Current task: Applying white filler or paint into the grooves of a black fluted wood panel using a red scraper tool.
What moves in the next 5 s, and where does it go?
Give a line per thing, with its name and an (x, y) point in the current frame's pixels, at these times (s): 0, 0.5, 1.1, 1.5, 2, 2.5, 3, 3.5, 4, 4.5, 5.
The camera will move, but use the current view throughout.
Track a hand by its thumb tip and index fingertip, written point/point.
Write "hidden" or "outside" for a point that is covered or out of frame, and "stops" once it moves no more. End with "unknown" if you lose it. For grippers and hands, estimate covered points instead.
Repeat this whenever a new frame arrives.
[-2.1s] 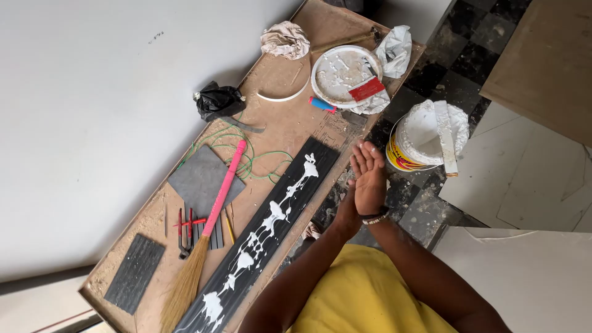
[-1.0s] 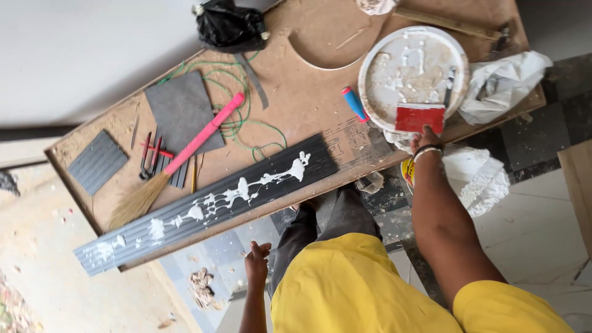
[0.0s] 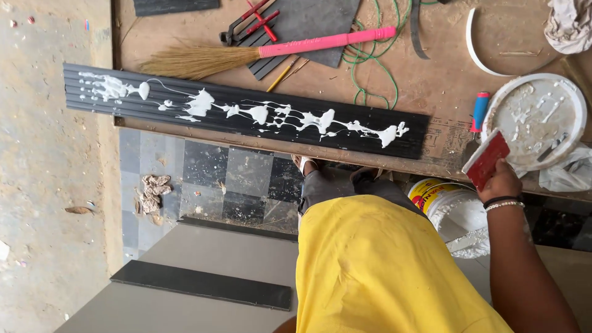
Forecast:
red scraper: (487, 160) (458, 128) (484, 142) (489, 144) (513, 168) (523, 186) (432, 114) (395, 151) (397, 131) (399, 112) (379, 117)
long black fluted panel: (256, 114) (256, 114) (256, 114) (256, 114) (256, 114) (280, 106) (272, 106) (270, 102) (265, 101) (258, 103) (243, 100)
left hand: (297, 227)/(303, 238) (268, 220)/(277, 230) (283, 229)/(290, 236) (303, 235)/(310, 240) (338, 141)/(354, 142) (337, 147)/(358, 146) (331, 156)/(367, 142) (337, 141)/(362, 143) (341, 144)/(364, 144) (343, 142)/(363, 135) (350, 140)/(378, 128)
right hand: (504, 159)/(497, 151) (481, 121)/(476, 115) (504, 138)/(498, 131) (502, 140)/(497, 136) (524, 163)/(517, 157) (526, 193)/(523, 188) (436, 122)/(434, 114) (411, 168)/(402, 158) (409, 148)/(403, 139) (410, 117)/(404, 112) (402, 132)/(391, 115)

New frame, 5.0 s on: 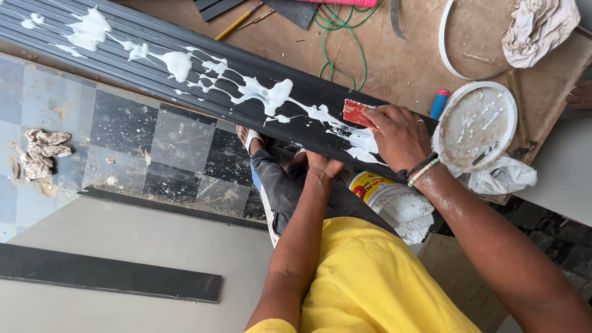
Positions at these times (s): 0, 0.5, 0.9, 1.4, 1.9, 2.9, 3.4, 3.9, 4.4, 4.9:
red scraper: (364, 115) (370, 147) (370, 167) (387, 171) (397, 144) (403, 167) (437, 161) (445, 155) (404, 137) (421, 120)
long black fluted panel: (177, 64) (170, 61) (180, 59) (186, 56) (190, 54) (238, 73) (234, 73) (234, 73) (228, 74) (231, 70)
left hand: (307, 128)/(339, 119) (323, 120)/(351, 118) (323, 125)/(351, 120) (324, 121)/(351, 120) (323, 120)/(355, 115) (355, 137)/(388, 140) (352, 138)/(384, 139) (351, 139)/(384, 141) (349, 141)/(382, 145) (343, 142)/(382, 143)
right hand: (375, 131)/(366, 111) (389, 161)/(371, 140) (389, 180)/(372, 162) (408, 181)/(393, 164) (413, 161)/(401, 138) (423, 181)/(409, 161) (452, 182)/(445, 152) (454, 168)/(454, 150) (414, 141)/(419, 130) (429, 121)/(438, 112)

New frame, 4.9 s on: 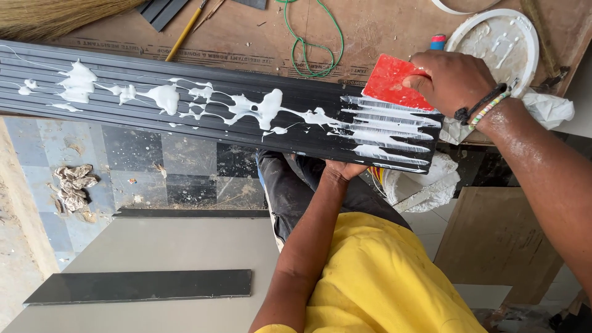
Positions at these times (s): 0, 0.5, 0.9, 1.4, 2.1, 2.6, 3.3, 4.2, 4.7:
red scraper: (400, 83) (439, 45) (422, 77) (413, 69) (404, 81) (403, 91) (390, 52) (413, 155) (364, 110)
long black fluted panel: (165, 97) (164, 99) (163, 98) (166, 101) (164, 99) (166, 99) (164, 104) (176, 111) (177, 101)
left hand: (325, 127)/(368, 117) (329, 127)/(365, 123) (331, 128)/(364, 122) (329, 130)/(361, 123) (328, 128)/(363, 121) (331, 127)/(363, 121) (333, 128)/(361, 124) (318, 145)/(334, 145) (276, 146)/(283, 143)
right hand: (408, 83)/(417, 68) (452, 45)/(472, 44) (425, 67)/(442, 62) (418, 68)/(432, 54) (413, 86)/(427, 75) (414, 96)/(423, 83) (398, 53)/(415, 48) (421, 163)/(420, 149) (374, 113)/(374, 114)

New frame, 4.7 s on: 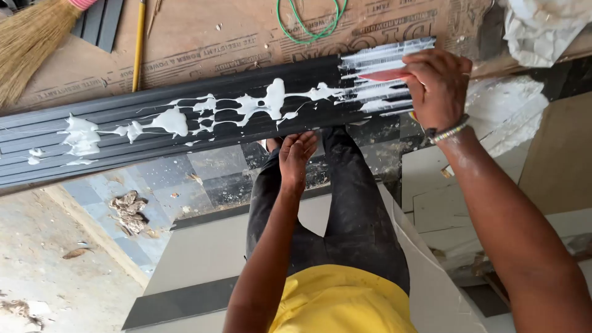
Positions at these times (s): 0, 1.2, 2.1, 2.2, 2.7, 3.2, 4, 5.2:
red scraper: (393, 74) (388, 108) (406, 125) (405, 119) (374, 106) (379, 121) (383, 132) (394, 131)
long black fluted panel: (172, 121) (170, 134) (171, 129) (170, 130) (164, 133) stops
right hand: (408, 74)/(408, 76) (400, 119)/(387, 103) (421, 140)/(410, 117) (421, 133)/(409, 109) (389, 116)/(378, 99) (393, 136)/(379, 117) (393, 145)/(381, 127) (406, 146)/(396, 126)

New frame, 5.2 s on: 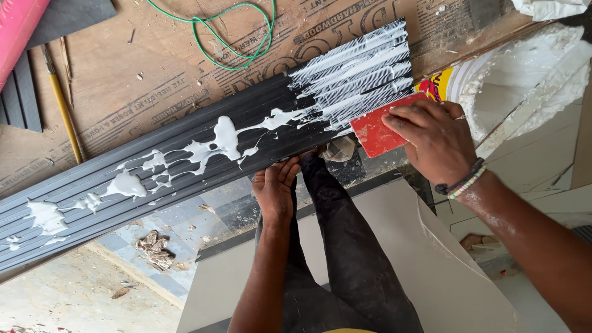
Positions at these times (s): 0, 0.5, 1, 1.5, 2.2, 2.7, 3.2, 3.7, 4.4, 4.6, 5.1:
red scraper: (389, 125) (390, 103) (386, 103) (391, 113) (385, 150) (336, 118) (280, 124) (289, 155) (325, 152) (314, 95) (336, 137)
long black fluted panel: (127, 183) (125, 184) (124, 184) (127, 186) (130, 185) (147, 183) (150, 180) (144, 181) (143, 178) (147, 177) (149, 174)
left hand: (274, 162)/(282, 157) (273, 163)/(283, 160) (273, 165)/(283, 160) (275, 167)/(284, 162) (281, 167)/(290, 162) (308, 159)/(316, 153) (246, 191)/(249, 184) (237, 184)/(249, 180) stops
right hand: (408, 140)/(389, 119) (406, 119)/(384, 98) (399, 121)/(380, 98) (406, 128)/(385, 108) (404, 161)/(380, 141) (348, 126)/(325, 109) (300, 130)/(274, 115) (313, 160)/(284, 148) (345, 152)/(316, 145) (338, 104)/(311, 88) (360, 139)/(333, 126)

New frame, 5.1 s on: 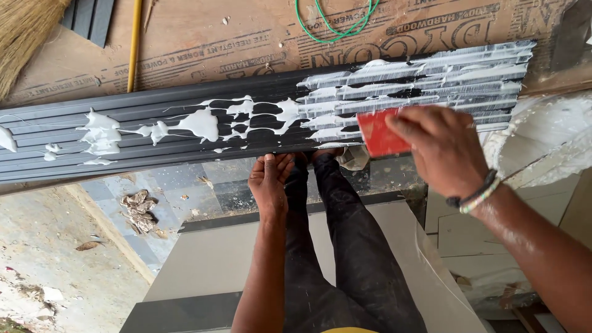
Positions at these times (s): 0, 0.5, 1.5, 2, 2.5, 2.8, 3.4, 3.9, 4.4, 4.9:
red scraper: (389, 132) (390, 160) (413, 79) (229, 105) (254, 128) (218, 141) (228, 99) (272, 94) (290, 137) (306, 157)
long black fluted panel: (201, 124) (205, 124) (192, 127) (202, 126) (202, 126) (202, 126) (199, 119) (202, 112) (216, 114) (210, 117)
left hand: (269, 156)/(278, 154) (269, 156)/(278, 155) (265, 157)/(275, 156) (186, 184)/(195, 176) (124, 193)/(134, 188) (126, 189)/(146, 180) (72, 172)/(101, 135) (73, 174)/(101, 147) (73, 172)/(106, 152) (71, 178)/(100, 157)
right hand: (412, 140)/(391, 120) (406, 173)/(387, 151) (409, 108)/(422, 67) (239, 137)/(237, 99) (266, 154)/(257, 121) (232, 157)/(207, 138) (249, 109)/(224, 94) (289, 105)/(268, 91) (304, 142)/(283, 130) (321, 167)/(298, 150)

